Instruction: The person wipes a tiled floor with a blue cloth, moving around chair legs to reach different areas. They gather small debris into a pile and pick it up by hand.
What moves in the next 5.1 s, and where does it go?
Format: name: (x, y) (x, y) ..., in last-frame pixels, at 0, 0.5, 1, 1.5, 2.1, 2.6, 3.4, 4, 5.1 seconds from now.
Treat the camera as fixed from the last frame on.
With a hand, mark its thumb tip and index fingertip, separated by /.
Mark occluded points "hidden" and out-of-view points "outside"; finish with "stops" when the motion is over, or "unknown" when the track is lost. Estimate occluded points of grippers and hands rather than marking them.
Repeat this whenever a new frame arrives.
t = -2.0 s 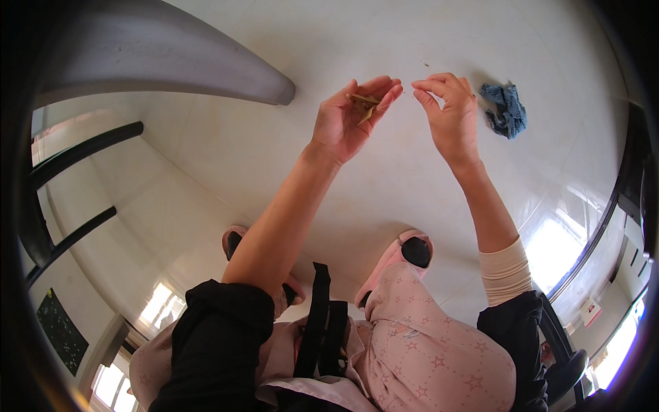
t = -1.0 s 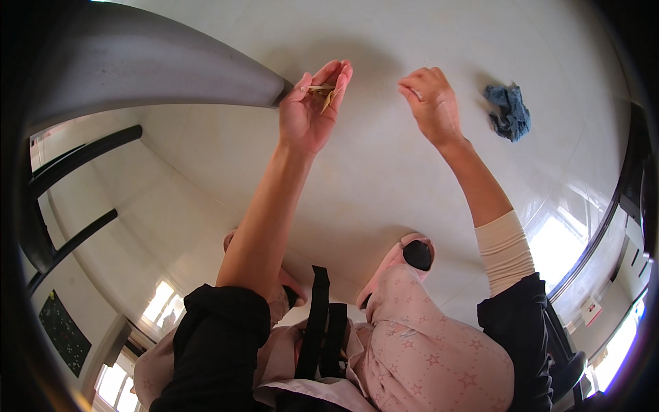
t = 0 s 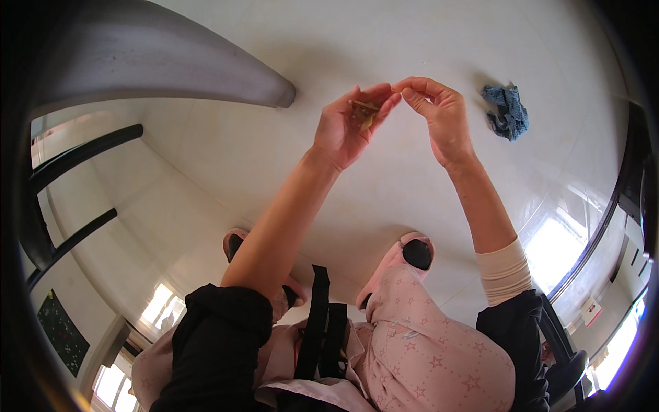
bunch of yellowish vegetable scraps: (364, 112) (363, 112) (338, 100) (346, 106) (354, 109) (351, 107) (353, 110) (351, 109) (365, 116)
left hand: (356, 82)/(386, 86) (358, 84)/(386, 88) (330, 74)/(358, 71) (337, 79)/(366, 79) (347, 78)/(374, 82) (344, 79)/(373, 81) (347, 83)/(374, 85) (343, 81)/(371, 83) (360, 86)/(386, 94)
right hand: (405, 92)/(397, 88) (433, 107)/(420, 101) (412, 103)/(413, 104) (411, 102)/(415, 102) (417, 98)/(419, 96) (417, 101)/(418, 104) (412, 95)/(405, 96) (416, 97)/(415, 96) (415, 82)/(412, 79)

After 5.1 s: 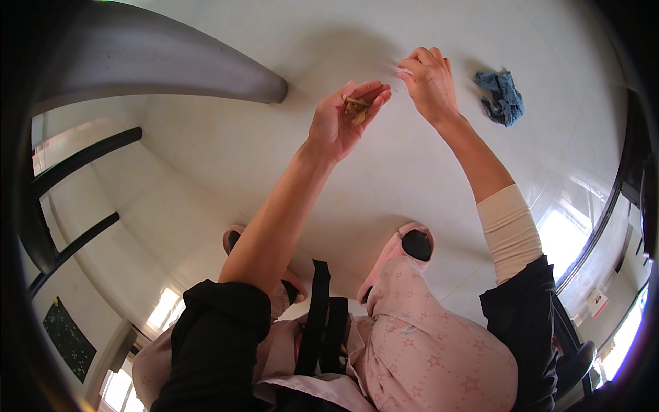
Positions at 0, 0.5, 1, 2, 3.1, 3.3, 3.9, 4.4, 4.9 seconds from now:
blue cloth: (500, 97) (500, 97) (500, 97) (500, 84) (553, 133) (513, 67) (462, 97) (486, 129) (405, 58)
bunch of yellowish vegetable scraps: (357, 108) (355, 107) (368, 111) (336, 89) (345, 59) (335, 61) (324, 53) (324, 47) (309, 45)
left hand: (351, 79)/(378, 85) (351, 79)/(376, 84) (363, 81)/(390, 88) (326, 62)/(357, 60) (336, 33)/(367, 30) (323, 36)/(355, 32) (313, 25)/(345, 18) (311, 22)/(340, 13) (293, 18)/(326, 7)
right hand: (407, 73)/(404, 70) (405, 76)/(407, 75) (403, 98)/(404, 99) (499, 93)/(506, 77) (544, 130)/(548, 136) (505, 82)/(510, 71) (480, 105)/(468, 85) (474, 145)/(487, 131) (421, 50)/(421, 37)

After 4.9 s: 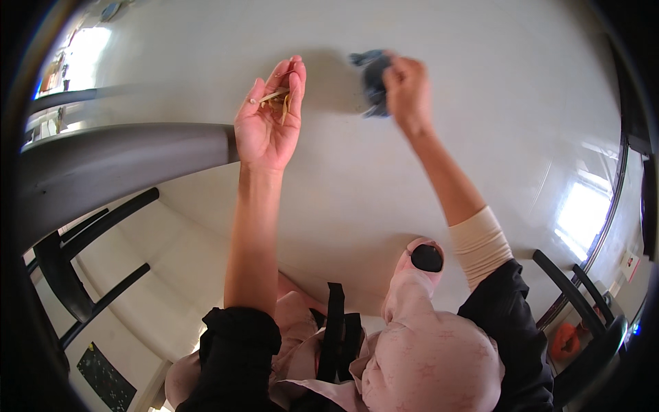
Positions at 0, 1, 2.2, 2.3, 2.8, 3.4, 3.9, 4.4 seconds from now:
blue cloth: (376, 82) (348, 101) (339, 110) (340, 118) (401, 157) (444, 154) (451, 132) (448, 91)
bunch of yellowish vegetable scraps: (278, 100) (280, 101) (299, 97) (300, 99) (290, 90) (297, 100) (310, 102) (341, 150)
left hand: (258, 78)/(284, 60) (260, 78)/(286, 61) (280, 72)/(307, 58) (281, 73)/(308, 60) (273, 65)/(297, 50) (279, 77)/(304, 60) (292, 76)/(318, 65) (330, 122)/(359, 119)
right hand: (390, 68)/(388, 55) (375, 90)/(344, 85) (363, 125)/(333, 119) (364, 126)/(341, 124) (416, 154)/(409, 152) (470, 150)/(451, 121) (476, 139)/(466, 121) (446, 91)/(454, 86)

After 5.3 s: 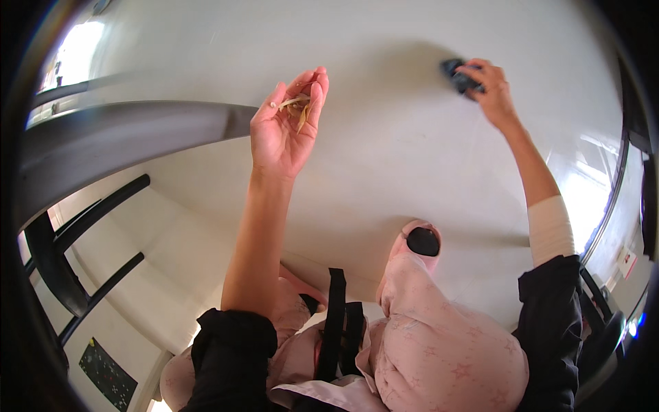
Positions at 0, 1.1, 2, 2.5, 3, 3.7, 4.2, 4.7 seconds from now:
blue cloth: (462, 77) (529, 130) (489, 199) (418, 94) (510, 100) (396, 168) (493, 208) (503, 150)
bunch of yellowish vegetable scraps: (298, 107) (300, 91) (307, 84) (302, 79) (305, 83) (301, 70) (286, 83) (341, 80)
left hand: (282, 82)/(309, 72) (286, 66)/(310, 51) (297, 61)/(323, 50) (288, 54)/(312, 45) (295, 61)/(317, 49) (288, 48)/(308, 36) (278, 59)/(298, 47) (326, 57)/(353, 47)
right hand: (467, 93)/(456, 74) (521, 135)/(521, 129) (482, 203)/(494, 199) (422, 94)/(432, 85) (506, 111)/(515, 105) (417, 177)/(403, 174) (503, 208)/(490, 190) (523, 151)/(499, 123)

